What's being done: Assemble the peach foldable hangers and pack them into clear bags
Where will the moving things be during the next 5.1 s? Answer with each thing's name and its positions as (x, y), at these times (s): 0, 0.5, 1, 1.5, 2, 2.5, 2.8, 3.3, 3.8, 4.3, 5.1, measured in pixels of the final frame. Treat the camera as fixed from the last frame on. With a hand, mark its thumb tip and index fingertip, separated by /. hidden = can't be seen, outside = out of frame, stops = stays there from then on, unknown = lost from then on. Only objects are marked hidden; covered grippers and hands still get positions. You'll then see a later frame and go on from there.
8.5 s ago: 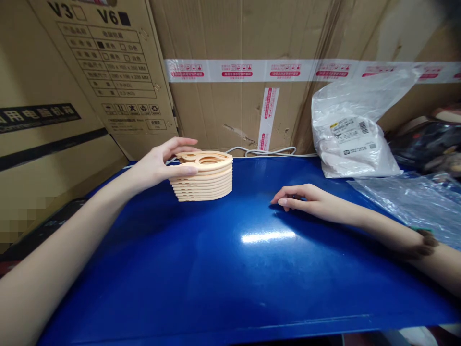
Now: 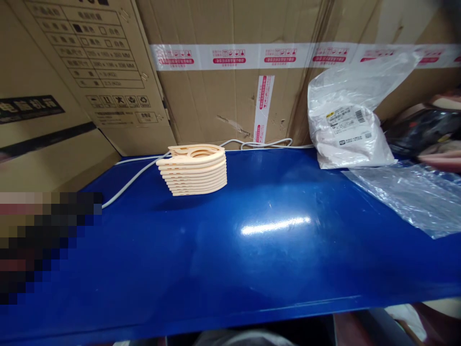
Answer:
clear plastic bag: (405, 195) (405, 195) (317, 185) (306, 218) (317, 235) (295, 199) (290, 206) stops

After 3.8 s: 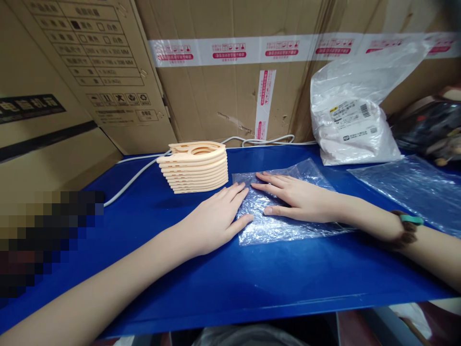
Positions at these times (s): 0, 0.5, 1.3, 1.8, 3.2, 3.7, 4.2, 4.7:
peach foldable hanger: (194, 152) (194, 152) (190, 147) (261, 183) (291, 188) (272, 187) (262, 185) (259, 184)
left hand: (254, 217)/(248, 190) (247, 195)/(255, 164) (186, 159)/(179, 127) (262, 207)/(253, 156) (255, 230)/(261, 201) (255, 228)/(273, 210) (256, 229)/(270, 212) (252, 229)/(271, 213)

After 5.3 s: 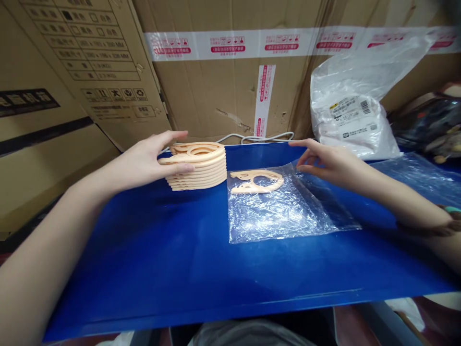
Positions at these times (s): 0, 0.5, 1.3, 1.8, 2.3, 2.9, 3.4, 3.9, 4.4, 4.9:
peach foldable hanger: (194, 153) (198, 151) (317, 164) (313, 204) (293, 207) (271, 211) (265, 211) stops
peach foldable hanger: hidden hidden (194, 157) (194, 157) (194, 157) (194, 157) (194, 157) (194, 157) (195, 157) (211, 156)
left hand: (196, 166)/(188, 133) (199, 168)/(189, 124) (261, 243)/(251, 172) unknown
right hand: (297, 166)/(288, 147) (297, 163)/(288, 144) (322, 183)/(303, 145) (327, 217)/(294, 179) unknown

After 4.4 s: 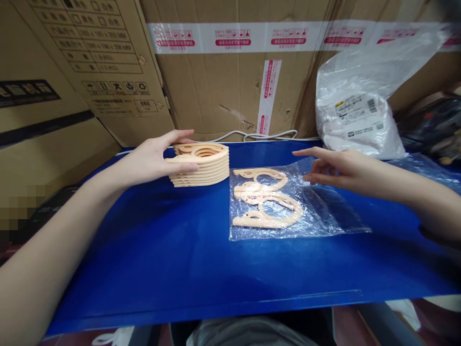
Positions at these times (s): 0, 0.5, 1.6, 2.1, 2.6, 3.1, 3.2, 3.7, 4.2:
peach foldable hanger: (197, 153) (215, 151) (344, 176) (298, 181) (272, 181) (263, 180) stops
left hand: (200, 166)/(195, 131) (223, 173)/(214, 132) (259, 210)/(263, 181) (232, 199)/(241, 198) (233, 193)/(232, 197) (228, 193)/(237, 195) (227, 192)/(236, 194) (233, 188)/(238, 185) (233, 186)/(235, 188)
right hand: (305, 179)/(292, 157) (299, 175)/(285, 153) (345, 182)/(324, 152) (307, 195)/(289, 161) (297, 189)/(285, 155) (286, 188)/(275, 158) (285, 188)/(275, 159) stops

